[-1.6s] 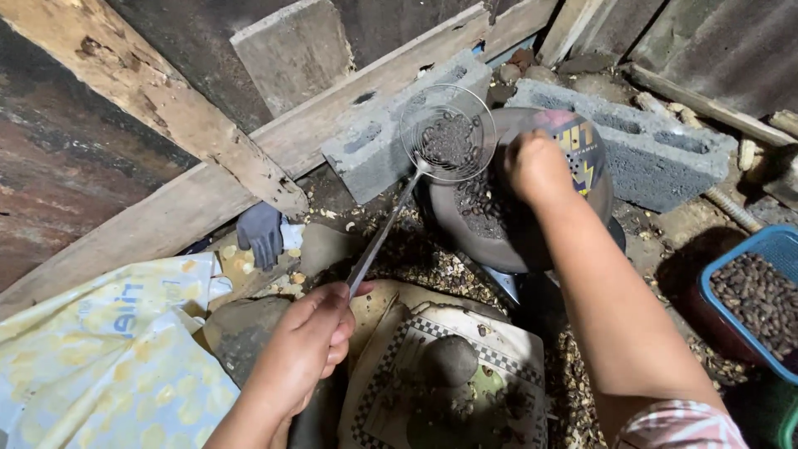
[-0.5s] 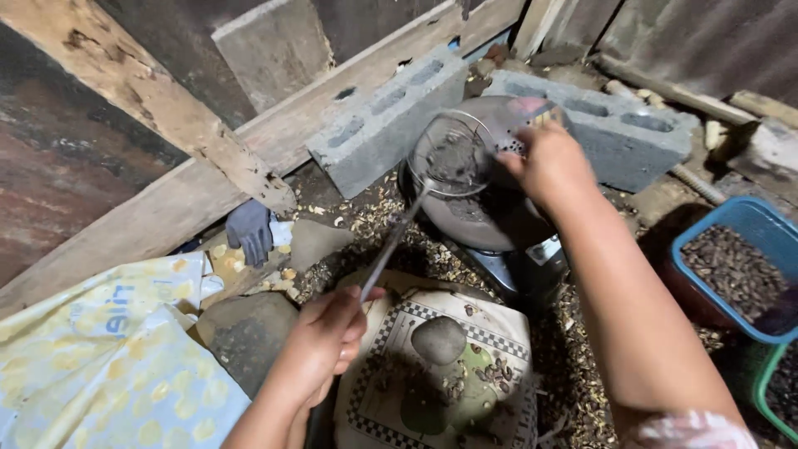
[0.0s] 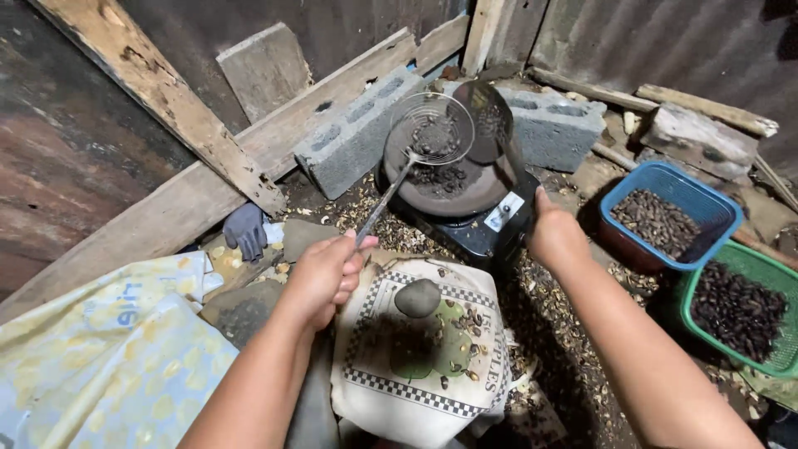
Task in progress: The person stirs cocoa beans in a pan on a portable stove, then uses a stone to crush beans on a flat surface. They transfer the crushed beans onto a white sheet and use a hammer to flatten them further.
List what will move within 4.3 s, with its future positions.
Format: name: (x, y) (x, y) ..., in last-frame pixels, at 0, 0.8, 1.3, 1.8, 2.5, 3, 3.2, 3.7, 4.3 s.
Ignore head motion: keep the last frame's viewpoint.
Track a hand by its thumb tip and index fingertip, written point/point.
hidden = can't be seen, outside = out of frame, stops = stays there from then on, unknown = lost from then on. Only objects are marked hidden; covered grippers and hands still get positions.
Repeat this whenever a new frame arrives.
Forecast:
wire strainer with long metal handle: (413, 158) (394, 158) (401, 171) (443, 188) (455, 181) (460, 177) (461, 169) stops
perforated skimmer with wooden handle: (491, 135) (465, 152) (486, 140) (687, 216) (669, 206) stops
round grey stone: (418, 298) (418, 298) (418, 298) (418, 298) (418, 298) (418, 298) (409, 298) (522, 247) (451, 308)
checker-bordered cloth with apple print: (421, 345) (421, 345) (421, 345) (421, 345) (421, 345) (420, 351) (420, 346) (475, 319) (428, 346)
left hand: (351, 229)/(371, 243) (337, 244)/(362, 255) (358, 250)/(381, 260) (448, 285)/(431, 274) (368, 351)/(354, 326) (340, 351)/(329, 345) (355, 345)/(339, 347) (496, 310)/(483, 288) (370, 338)/(364, 317)
right hand: (531, 228)/(541, 193) (521, 235)/(519, 211) (533, 237)/(536, 201) (643, 275)/(654, 276) (516, 259)/(506, 244) (503, 226)/(510, 226) (419, 330)/(400, 304) (517, 270)/(516, 215) (439, 327)/(437, 322)

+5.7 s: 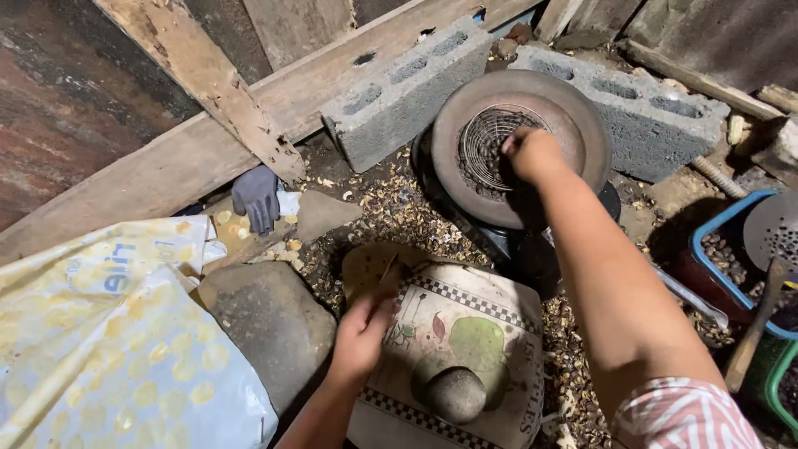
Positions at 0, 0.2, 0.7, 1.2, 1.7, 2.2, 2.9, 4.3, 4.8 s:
round grey stone: (455, 394) (455, 394) (458, 398) (481, 367) (466, 360) (438, 371) (429, 358) (446, 338) (493, 308)
checker-bordered cloth with apple print: (455, 355) (417, 369) stops
handful of dark roasted beans: (507, 147) (507, 193) (424, 355) (428, 363) (419, 367) (418, 365) (406, 361) (413, 366) (416, 363)
left hand: (386, 309)/(392, 291) (417, 268)/(440, 263) (441, 359)/(437, 349) (434, 367)/(430, 362) (423, 373)/(421, 358) (415, 371)/(416, 354) (410, 368)/(405, 357) (417, 372)/(411, 362) (419, 372)/(413, 359)
right hand: (512, 149)/(508, 152) (510, 185)/(499, 188) (458, 442)/(447, 390) (475, 392)/(481, 356) (462, 380)/(460, 345) (438, 399)/(431, 367) (426, 382)/(423, 349) (442, 359)/(441, 325) (483, 324)/(485, 297)

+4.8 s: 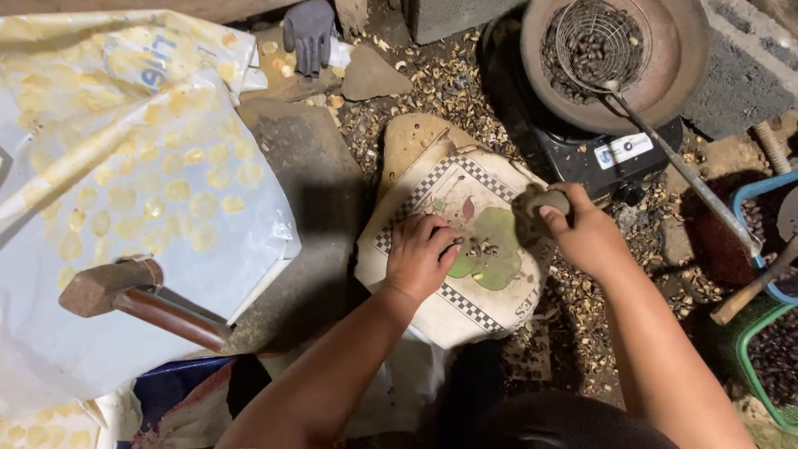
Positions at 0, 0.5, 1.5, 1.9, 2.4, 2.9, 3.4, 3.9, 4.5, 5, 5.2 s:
round grey stone: (549, 208) (502, 225) (480, 249) (480, 228) (486, 237) (477, 237) (481, 233) (453, 246) (470, 250) (464, 230) (448, 242)
handful of dark roasted beans: (458, 241) (455, 237) (453, 249) (461, 245) (459, 241) (454, 244) (439, 235) (437, 237) (446, 243) (427, 234) (427, 234)
left hand: (458, 250)/(456, 236) (460, 239)/(457, 233) (460, 258)/(453, 234) (468, 254)/(460, 235) (461, 247)/(459, 236) (460, 251)/(457, 229) (441, 241)/(442, 230) (431, 241)/(436, 227) (450, 250)/(445, 239) (426, 239)/(429, 228) (426, 241)/(425, 233)
right hand: (542, 214)/(549, 192) (503, 244)/(509, 213) (485, 267)/(486, 235) (479, 239)/(477, 210) (488, 249)/(487, 219) (476, 249)/(479, 217) (480, 240)/(484, 214) (457, 262)/(452, 233) (474, 265)/(473, 238) (464, 237)/(465, 211) (450, 262)/(446, 233)

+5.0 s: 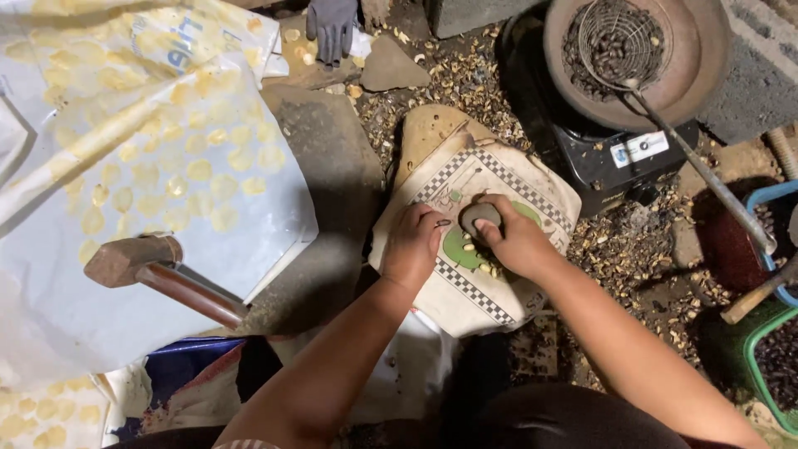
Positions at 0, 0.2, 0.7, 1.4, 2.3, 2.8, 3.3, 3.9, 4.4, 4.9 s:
round grey stone: (480, 220) (464, 231) (472, 224) (476, 224) (473, 220) (448, 216) (462, 215) (519, 272) (524, 267) (524, 239)
handful of dark roasted beans: (443, 223) (442, 223) (434, 226) (433, 233) (425, 227) hidden hidden hidden hidden hidden
left hand: (441, 228)/(445, 217) (441, 229)/(441, 221) (434, 234)/(437, 222) (435, 235)/(432, 234) (427, 232)/(430, 226) (427, 220)/(431, 195) (444, 233)/(446, 203) (398, 336)/(391, 330) (408, 365)/(405, 354) (474, 218)/(473, 208)
right hand: (480, 227)/(482, 202) (466, 251)/(462, 222) (474, 239)/(476, 205) (475, 233)/(483, 206) (473, 229)/(479, 203) (452, 234)/(452, 201) (462, 230)/(464, 199) (518, 284)/(532, 256) (519, 278)/(531, 250) (521, 250)/(528, 224)

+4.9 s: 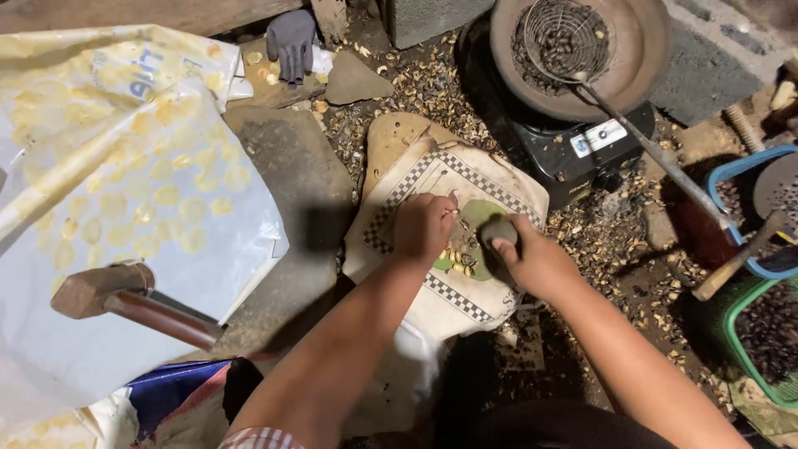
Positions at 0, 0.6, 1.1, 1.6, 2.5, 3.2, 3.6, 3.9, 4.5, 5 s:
round grey stone: (497, 233) (470, 203) (460, 218) (506, 214) stops
handful of pale yellow kernels: (456, 262) (456, 262) (456, 262) (456, 262) (456, 262) (469, 265) (455, 266) (444, 267) (417, 269) (37, 282)
left hand: (452, 217)/(450, 208) (446, 215)/(443, 212) (443, 230)/(443, 213) (481, 419)/(467, 409) (436, 245)/(428, 238) (426, 244)/(425, 246) (432, 244)/(435, 240) (403, 241)/(405, 255) (403, 235)/(425, 242) (160, 213)/(205, 170)
right hand: (495, 244)/(501, 218) (467, 209)/(474, 190) (461, 234)/(461, 202) (456, 256)/(458, 259) (477, 252)/(470, 252) (467, 272)/(467, 266) (481, 280)/(476, 268) (451, 253)/(446, 246) (438, 256)/(430, 235) (449, 273)/(431, 248)

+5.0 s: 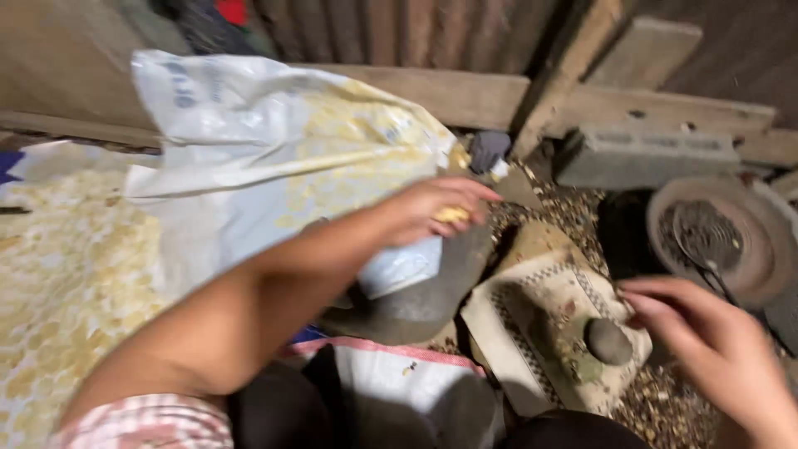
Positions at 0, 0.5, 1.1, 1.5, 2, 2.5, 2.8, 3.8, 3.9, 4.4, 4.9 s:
hammer with brown handle: (349, 297) (323, 236) (448, 275) (449, 277) (478, 230) (447, 235) (469, 209) (452, 239) (450, 250) (439, 227) (445, 231)
handful of pale yellow kernels: (451, 215) (236, 225) (322, 206) (318, 212) (314, 219) (314, 219) (314, 219) (314, 219) (314, 219) (314, 219) hidden
left hand: (471, 210)/(494, 200) (254, 215)/(256, 215) (352, 228)/(349, 211) (359, 214)/(361, 210) (411, 238)/(410, 233) (346, 225)/(349, 217) (412, 255)/(420, 244) (342, 220)/(343, 214) (363, 222)/(366, 222) (406, 246)/(405, 237) (330, 225)/(327, 217)
right hand: (645, 311)/(628, 295) (317, 255)/(337, 247) (436, 292)/(457, 280) (436, 291)/(457, 277) (463, 251)/(471, 259) (427, 248)/(448, 254) (452, 230)/(463, 232) (438, 255)/(461, 256) (432, 264)/(455, 268) (421, 249)/(417, 209) (428, 249)/(449, 257)

